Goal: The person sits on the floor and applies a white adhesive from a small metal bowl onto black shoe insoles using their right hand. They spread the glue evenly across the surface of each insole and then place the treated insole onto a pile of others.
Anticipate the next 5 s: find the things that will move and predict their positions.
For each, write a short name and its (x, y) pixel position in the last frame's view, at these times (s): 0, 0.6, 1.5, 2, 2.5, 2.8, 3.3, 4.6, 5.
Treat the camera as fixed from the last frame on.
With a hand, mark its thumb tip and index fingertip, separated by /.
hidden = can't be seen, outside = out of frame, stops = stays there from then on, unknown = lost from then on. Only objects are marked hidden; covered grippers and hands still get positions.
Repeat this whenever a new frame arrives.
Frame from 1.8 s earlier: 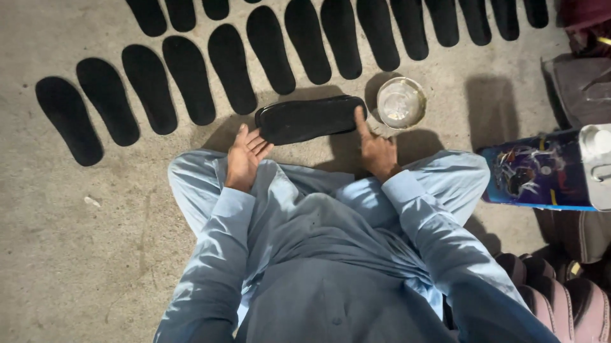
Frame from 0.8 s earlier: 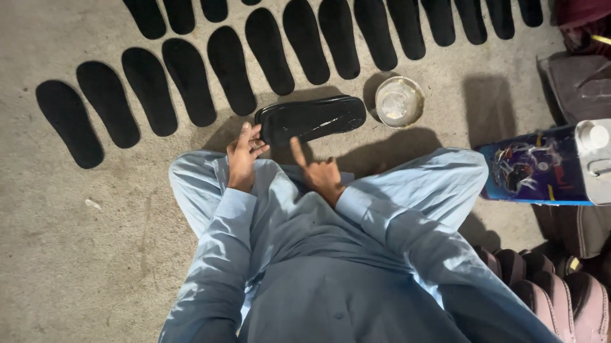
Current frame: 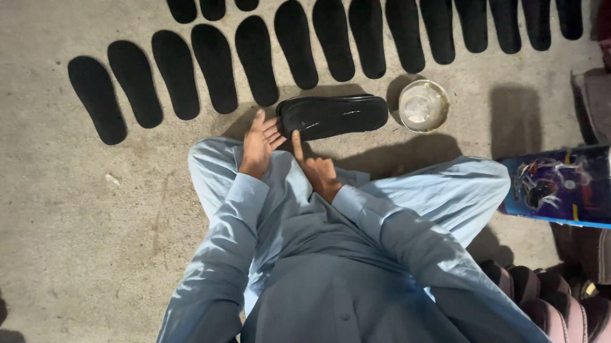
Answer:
left hand: (260, 111)/(280, 118) (256, 112)/(281, 118) (248, 113)/(282, 120) (244, 114)/(281, 119) (247, 114)/(281, 119) stops
right hand: (303, 167)/(296, 142) (331, 134)/(326, 110) (303, 135)/(289, 109) (318, 152)/(295, 134) (331, 131)/(319, 110) (339, 125)/(326, 103) (407, 114)/(427, 97) (382, 157)/(376, 132) (369, 138)/(367, 104)

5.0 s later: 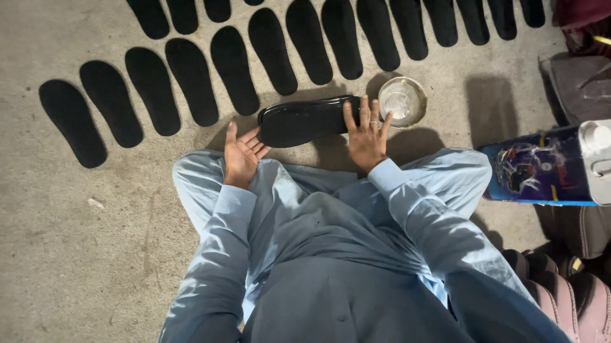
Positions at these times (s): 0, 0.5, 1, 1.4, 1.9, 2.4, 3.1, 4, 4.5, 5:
black insole: (314, 122) (312, 123) (312, 124) (313, 123) (316, 117) (313, 96) (161, 141) (28, 173) (27, 137) (47, 143)
left hand: (230, 124)/(262, 126) (229, 124)/(262, 126) (229, 125)/(262, 126) (232, 123)/(264, 126) (247, 124)/(280, 106) (274, 97)/(301, 85) (38, 152)/(129, 107) outside outside outside
right hand: (351, 137)/(346, 105) (336, 139)/(324, 107) (325, 134)/(307, 106) (367, 126)/(367, 89) (390, 130)/(417, 87) (404, 126)/(438, 88) (397, 125)/(425, 92) unknown

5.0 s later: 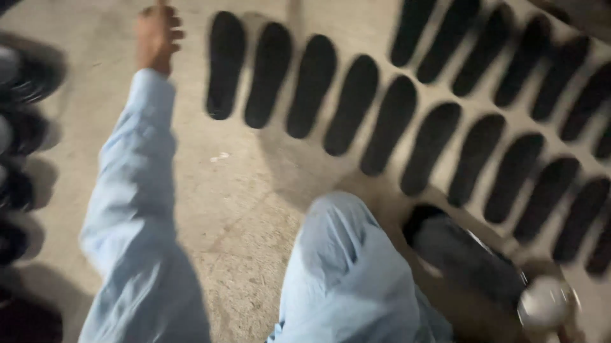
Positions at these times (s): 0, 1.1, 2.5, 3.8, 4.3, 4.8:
small metal bowl: hidden (586, 340) (563, 322) stops
left hand: outside/(180, 18) (433, 277)/(457, 238) (432, 249)/(428, 237) (436, 254)/(431, 241) (433, 252)/(429, 239) (429, 249)/(426, 236)

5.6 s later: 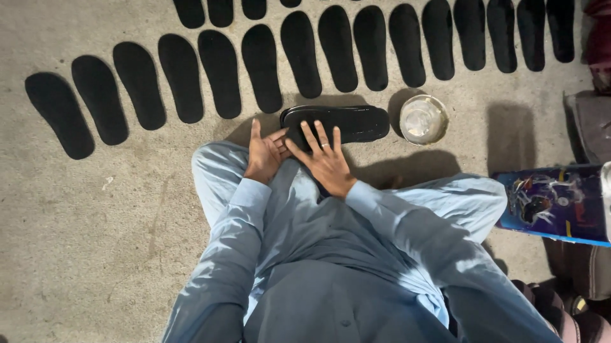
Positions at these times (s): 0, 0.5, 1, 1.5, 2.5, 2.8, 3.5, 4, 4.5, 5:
right hand: (301, 154)/(286, 140) (408, 135)/(436, 108) (421, 153)/(437, 129) (391, 151)/(387, 111) (368, 145)/(361, 125) (331, 159)/(324, 141) (310, 156)/(304, 140) (330, 146)/(326, 123) (323, 145)/(311, 122) (307, 158)/(286, 145)

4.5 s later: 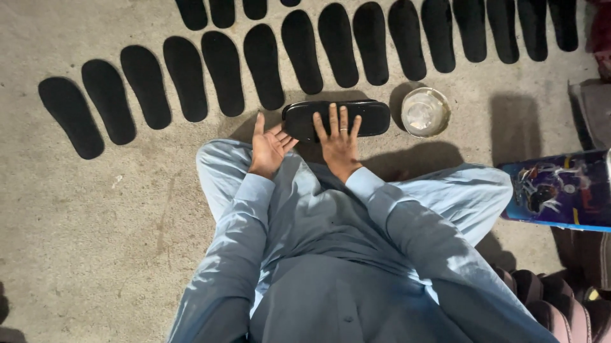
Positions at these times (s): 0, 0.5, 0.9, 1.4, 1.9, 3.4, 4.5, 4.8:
right hand: (325, 139)/(313, 116) (309, 150)/(287, 138) (323, 137)/(307, 107) (299, 145)/(280, 131) (349, 150)/(335, 130) (419, 151)/(434, 127) (385, 135)/(385, 108) (358, 133)/(345, 109)

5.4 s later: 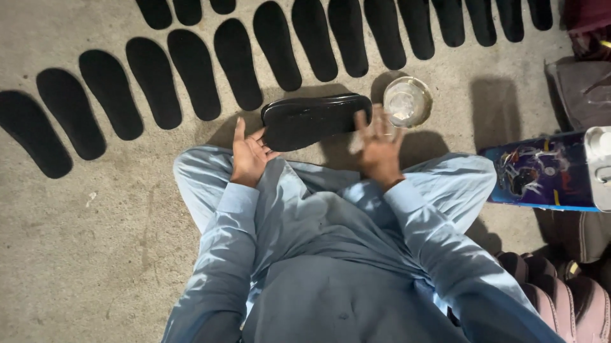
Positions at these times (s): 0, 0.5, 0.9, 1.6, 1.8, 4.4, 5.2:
black insole: (316, 122) (317, 123) (317, 123) (319, 108) (323, 105) (7, 164) (7, 164)
left hand: (237, 119)/(273, 124) (240, 118)/(274, 124) (239, 118)/(273, 124) (285, 108)/(299, 102) (295, 102)/(307, 101) (155, 90)/(165, 86) (333, 143)/(328, 86)
right hand: (358, 144)/(352, 113) (355, 163)/(350, 131) (347, 149)/(351, 120) (427, 120)/(470, 92) (427, 120)/(468, 93) (383, 117)/(393, 70) (423, 125)/(468, 98)

